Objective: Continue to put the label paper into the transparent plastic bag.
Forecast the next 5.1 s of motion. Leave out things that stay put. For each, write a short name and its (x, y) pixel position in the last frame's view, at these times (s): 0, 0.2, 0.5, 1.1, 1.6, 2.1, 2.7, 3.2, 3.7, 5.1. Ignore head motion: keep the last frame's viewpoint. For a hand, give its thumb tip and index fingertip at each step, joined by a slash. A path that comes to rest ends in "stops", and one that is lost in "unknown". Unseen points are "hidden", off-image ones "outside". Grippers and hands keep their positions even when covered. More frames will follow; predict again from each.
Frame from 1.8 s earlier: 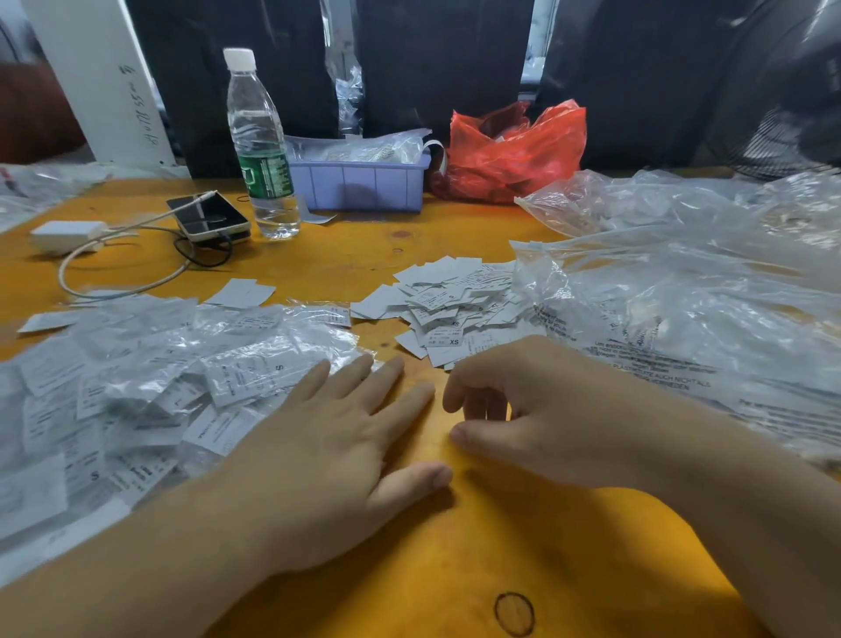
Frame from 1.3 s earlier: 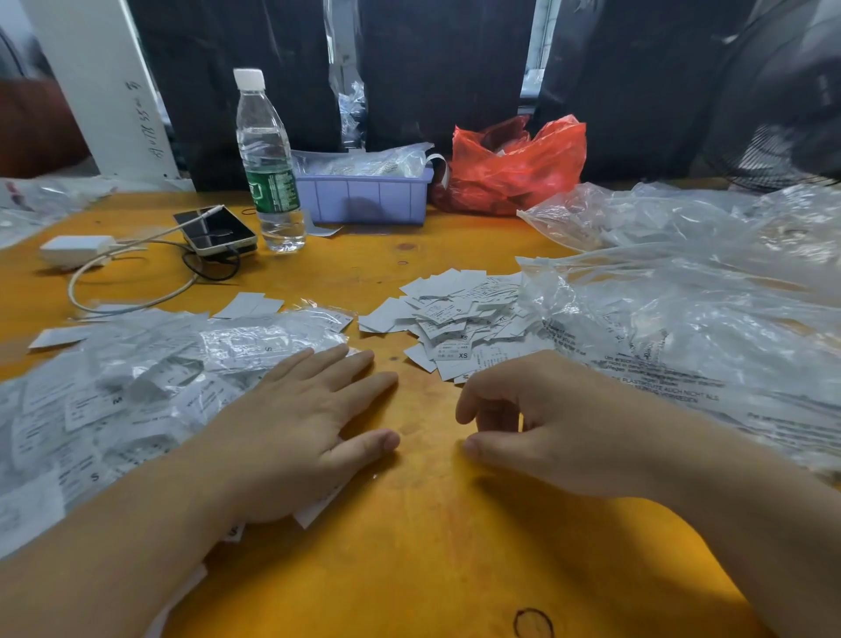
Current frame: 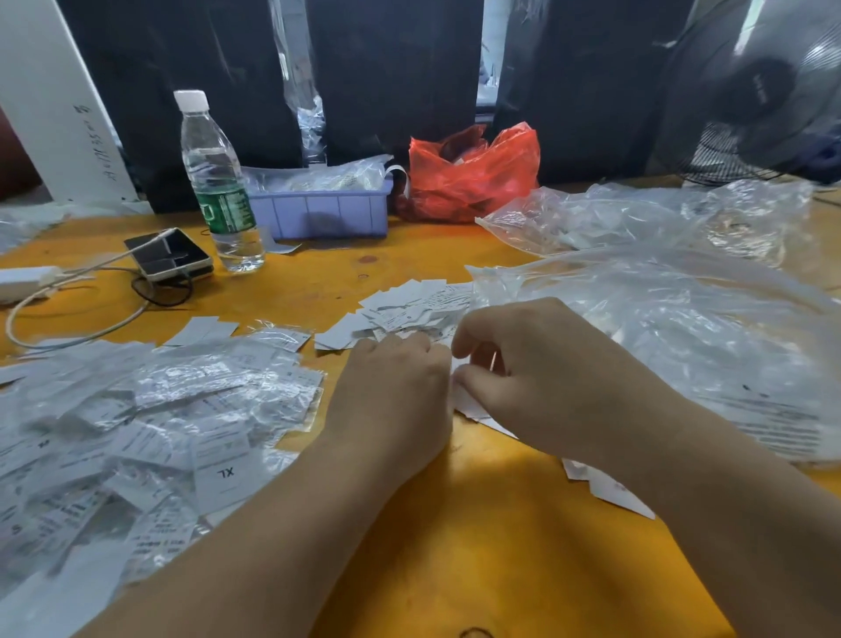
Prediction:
white size M paper label: hidden hidden (476, 376) (469, 352) (482, 343) (505, 388) (525, 388) (509, 404) stops
left hand: (441, 368)/(442, 368) (423, 377)/(436, 390) (476, 382)/(455, 387) (462, 356)/(463, 366) (443, 309)/(445, 343) (494, 383)/(482, 421) (517, 405)/(517, 438) (507, 393)/(496, 434) (505, 398)/(489, 433) (507, 392)/(495, 427)
right hand: (457, 358)/(444, 354) (453, 371)/(456, 385) (485, 330)/(475, 340) (544, 326)/(520, 324) (508, 389)/(534, 357) (526, 366)/(537, 367) (529, 373)/(535, 367) (521, 378)/(535, 346) (539, 345)/(565, 354) (521, 359)/(548, 343)

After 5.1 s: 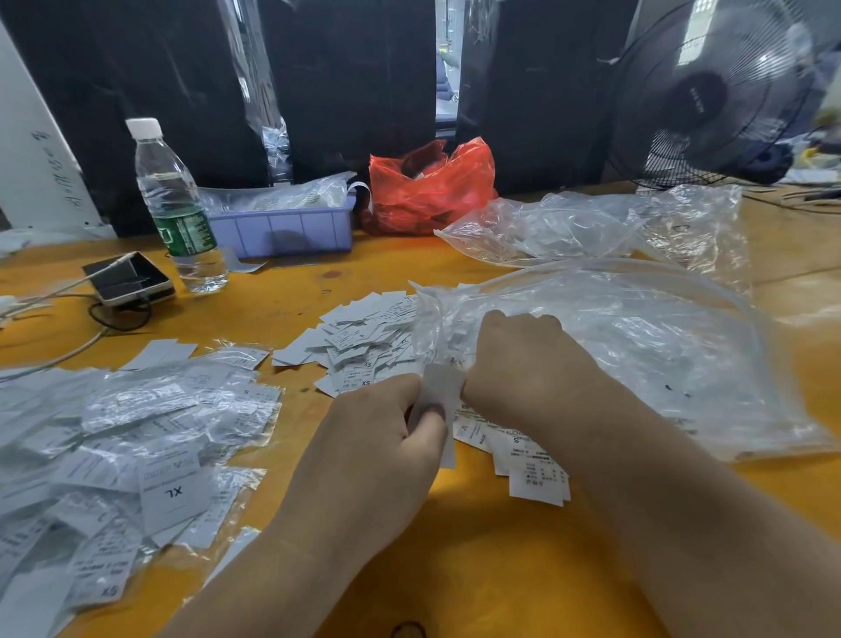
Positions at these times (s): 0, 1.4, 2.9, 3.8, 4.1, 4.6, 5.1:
white size M paper label: (439, 410) (301, 380) (289, 390) (282, 387) (262, 382) (289, 403) (267, 405)
small clear plastic bag: hidden (374, 350) (338, 434) (328, 383) (330, 354) (337, 346) (301, 383)
left hand: (440, 396)/(428, 430) (315, 384)/(329, 354) (285, 372)/(329, 373) (289, 373)/(309, 342) (259, 365)/(290, 345) (287, 383)/(317, 372) (254, 365)/(301, 361)
right hand: (465, 365)/(490, 348) (378, 332)/(420, 312) (322, 432)/(309, 410) (319, 420)/(321, 431) (327, 401)/(350, 399) (336, 384)/(359, 382) (328, 431)/(349, 439)

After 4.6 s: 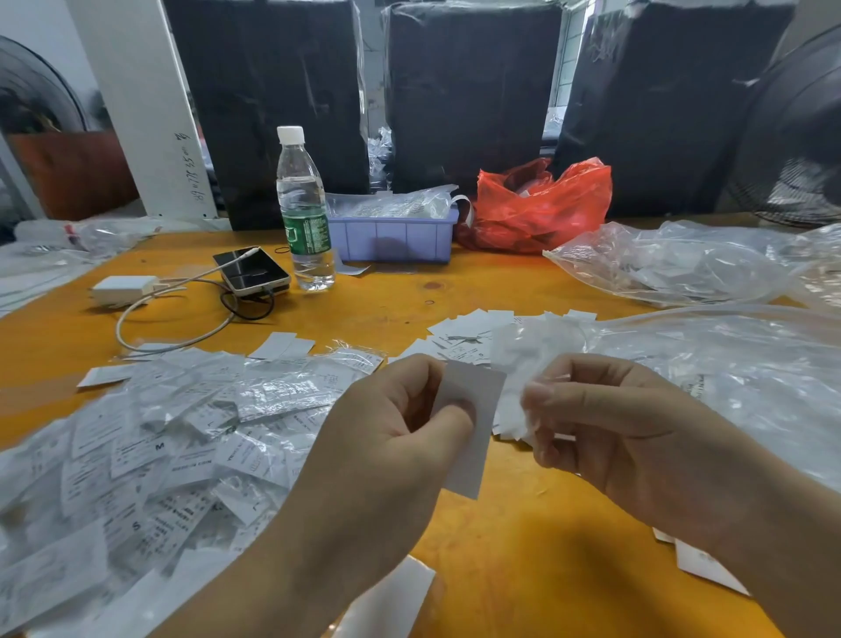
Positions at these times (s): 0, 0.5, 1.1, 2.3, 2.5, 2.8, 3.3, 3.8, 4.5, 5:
white size M paper label: (467, 428) (446, 426) (457, 447) (463, 412) (428, 405) (410, 403) (420, 419) (443, 408) (538, 450) (523, 463)
small clear plastic bag: (526, 375) (490, 410) (504, 403) (519, 388) (504, 393) (508, 387) (508, 385) (527, 369) (520, 374) (513, 381)
left hand: (468, 406)/(494, 398) (437, 382)/(479, 384) (492, 397)/(496, 409) (469, 405)/(457, 342) (432, 391)/(452, 389) (413, 394)/(455, 379) (440, 399)/(485, 378) (474, 429)/(468, 377) (517, 448)/(496, 439) (488, 434)/(491, 442)
right hand: (533, 417)/(541, 416) (533, 470)/(547, 482) (513, 424)/(512, 429) (528, 425)/(535, 428) (537, 413)/(536, 428) (526, 419)/(537, 430) (527, 409)/(529, 429) (529, 405)/(532, 402) (521, 415)/(518, 409) (516, 419)/(505, 425)

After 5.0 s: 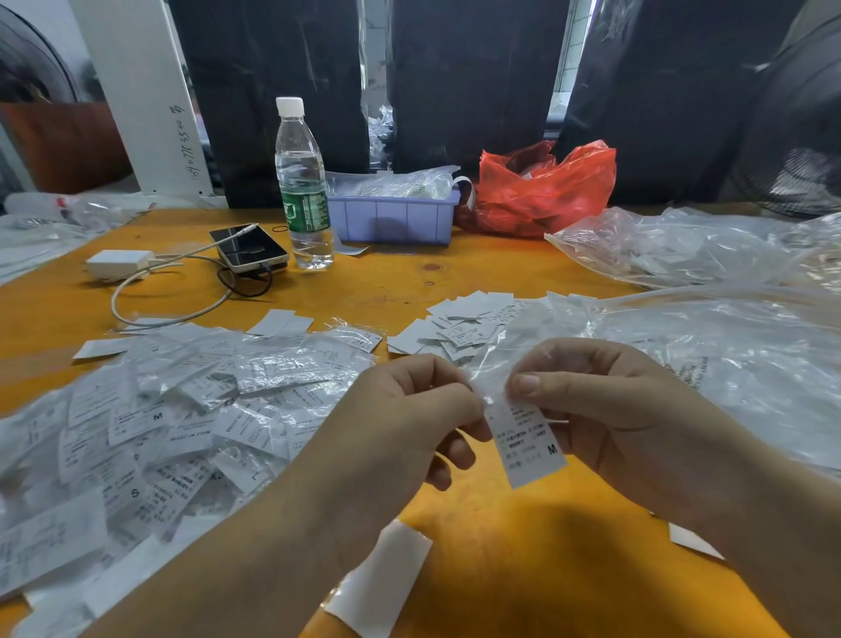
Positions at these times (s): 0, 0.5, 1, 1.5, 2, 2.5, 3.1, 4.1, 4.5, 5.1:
white size M paper label: (523, 435) (493, 402) (522, 467) (488, 413) (464, 423) (458, 424) (474, 442) (476, 391) (479, 401) (499, 426)
small clear plastic bag: (515, 355) (520, 353) (520, 357) (527, 347) (534, 344) (521, 366) (521, 401) (557, 329) (558, 322) (549, 329)
left hand: (488, 408)/(492, 414) (463, 394)/(480, 404) (517, 444)/(540, 418) (485, 390)/(491, 380) (485, 391)/(490, 363) (481, 353)/(512, 414) (518, 395)/(510, 431) (494, 382)/(507, 367) (498, 392)/(505, 379) (503, 413)/(524, 432)
right hand: (518, 393)/(506, 399) (524, 394)/(514, 404) (528, 381)/(525, 388) (528, 388)/(524, 398) (532, 374)/(534, 392) (527, 397)/(529, 420) (511, 405)/(508, 435) (554, 342)/(534, 355) (553, 348)/(527, 346) (542, 364)/(517, 353)

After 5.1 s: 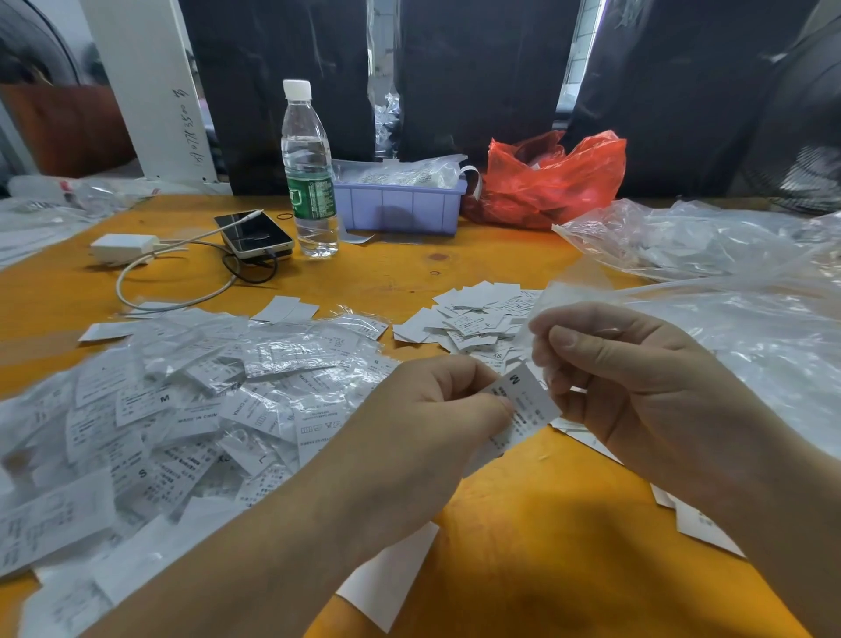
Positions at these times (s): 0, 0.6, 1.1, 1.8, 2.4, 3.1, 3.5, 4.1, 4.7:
white size M paper label: (510, 413) (509, 410) (493, 392) (486, 395) (489, 445) (480, 452) (481, 450) (471, 455) (468, 454)
small clear plastic bag: (562, 316) (544, 331) (544, 335) (535, 355) (532, 392) (534, 392) (538, 386) (542, 392) (536, 369)
left hand: (513, 400)/(535, 419) (511, 396)/(528, 419) (494, 375)/(511, 399) (492, 371)/(505, 366) (507, 384)/(514, 377) (513, 392)/(513, 380) (518, 391)/(518, 364) (513, 408)/(525, 396) (495, 385)/(502, 401)
right hand: (555, 351)/(529, 340) (554, 367)/(521, 350) (545, 377)/(517, 369) (527, 396)/(497, 382) (509, 443)/(486, 432) (507, 437)/(493, 411) (508, 456)/(492, 388) (507, 470)/(489, 367) (530, 400)/(505, 340)

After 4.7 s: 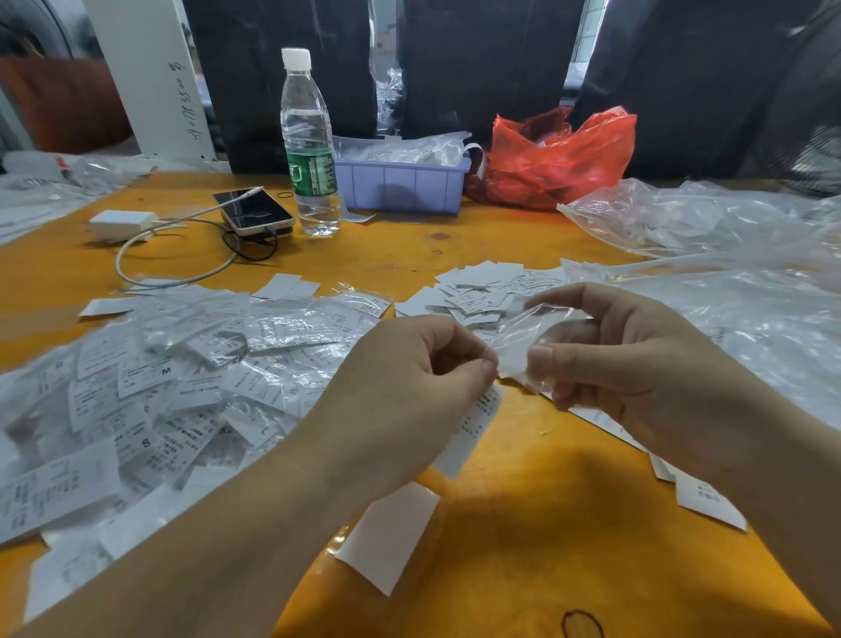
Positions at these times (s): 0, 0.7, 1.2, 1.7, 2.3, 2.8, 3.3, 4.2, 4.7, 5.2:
white size M paper label: (469, 426) (463, 413) (469, 385) (474, 385) (482, 408) (493, 384) (507, 363) (535, 351) (535, 349) (512, 355)
small clear plastic bag: (539, 342) (537, 343) (543, 332) (543, 334) (546, 343) (554, 337) (542, 347) (543, 349) (539, 349) (519, 354)
left hand: (498, 359)/(504, 374) (492, 352)/(497, 364) (495, 326)/(498, 321) (500, 330)/(494, 299) (520, 362)/(498, 309) (526, 372)/(513, 393) (500, 350)/(501, 374) (499, 348)/(485, 324) (520, 350)/(487, 344) (498, 356)/(481, 366)
right hand: (533, 372)/(508, 314) (528, 371)/(509, 309) (533, 363)/(511, 301) (535, 362)/(511, 304) (512, 392)/(501, 320) (547, 369)/(519, 303) (540, 389)/(508, 313) (536, 409)/(500, 317) (535, 404)/(504, 316) (506, 401)/(499, 328)

